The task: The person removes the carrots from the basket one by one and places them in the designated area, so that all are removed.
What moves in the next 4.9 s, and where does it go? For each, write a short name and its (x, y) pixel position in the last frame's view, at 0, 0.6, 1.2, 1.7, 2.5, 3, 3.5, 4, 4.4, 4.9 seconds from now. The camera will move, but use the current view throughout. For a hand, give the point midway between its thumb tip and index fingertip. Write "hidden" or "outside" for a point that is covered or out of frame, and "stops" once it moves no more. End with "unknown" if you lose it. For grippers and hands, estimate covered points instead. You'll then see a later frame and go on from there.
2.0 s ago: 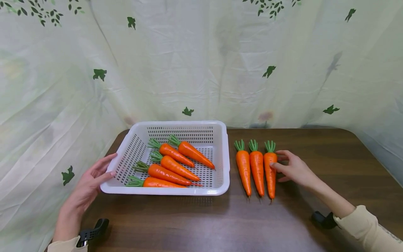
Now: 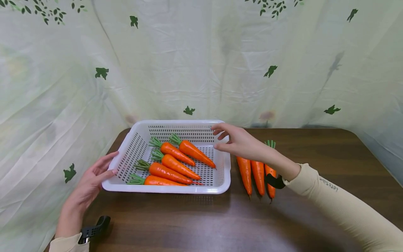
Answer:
orange carrot with green top: (194, 152) (194, 152) (194, 152) (194, 152) (194, 152) (194, 152) (191, 149) (188, 141) (188, 137) (199, 134)
right hand: (206, 139) (190, 140) (183, 139) (183, 141) (183, 148) (183, 148) (179, 143) (177, 135) (178, 130) (192, 125)

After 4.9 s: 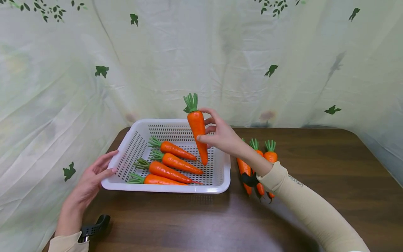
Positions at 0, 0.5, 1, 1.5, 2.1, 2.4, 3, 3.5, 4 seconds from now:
orange carrot with green top: (199, 133) (215, 134) (242, 138) (264, 147) (277, 157) (283, 160) (287, 165) (288, 169) (289, 171)
right hand: (192, 124) (208, 125) (238, 131) (259, 139) (272, 148) (276, 150) (281, 157) (282, 162) (282, 165)

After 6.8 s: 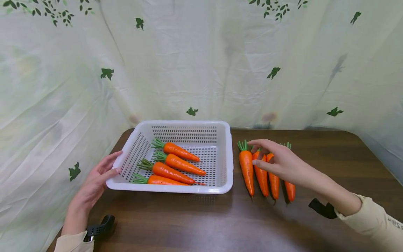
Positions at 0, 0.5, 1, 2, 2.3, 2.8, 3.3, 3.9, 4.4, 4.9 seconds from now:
right hand: (244, 153) (214, 154) (190, 144) (169, 139) (164, 137) (165, 140) (165, 145) (167, 148) stops

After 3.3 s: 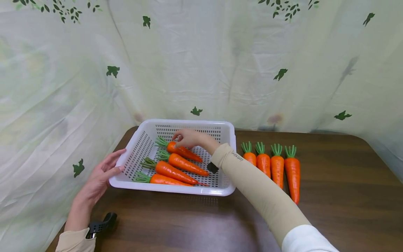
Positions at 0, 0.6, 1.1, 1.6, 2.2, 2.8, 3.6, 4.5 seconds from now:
orange carrot with green top: (182, 151) (183, 152) (183, 153) (184, 153) (181, 149) (175, 145) (166, 145) (180, 140)
right hand: (168, 144) (170, 147) (170, 149) (170, 149) (168, 144) (162, 138) (155, 136) (169, 129)

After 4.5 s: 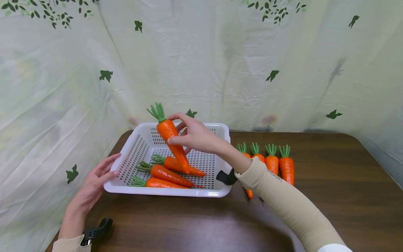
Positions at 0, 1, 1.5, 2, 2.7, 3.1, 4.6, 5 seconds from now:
orange carrot with green top: (173, 142) (210, 142) (226, 142) (247, 144) (275, 154) (289, 158) (306, 176) (306, 175)
right hand: (162, 132) (198, 129) (215, 130) (233, 132) (260, 142) (275, 147) (295, 166) (296, 165)

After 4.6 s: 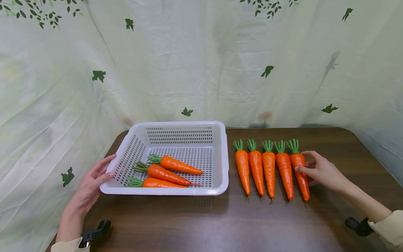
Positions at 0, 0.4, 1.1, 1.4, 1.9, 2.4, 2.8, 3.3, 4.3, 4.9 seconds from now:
right hand: (292, 161) (292, 161) (291, 151) (277, 151) (251, 152) (225, 152) (206, 150) (186, 146) (156, 143) (157, 157)

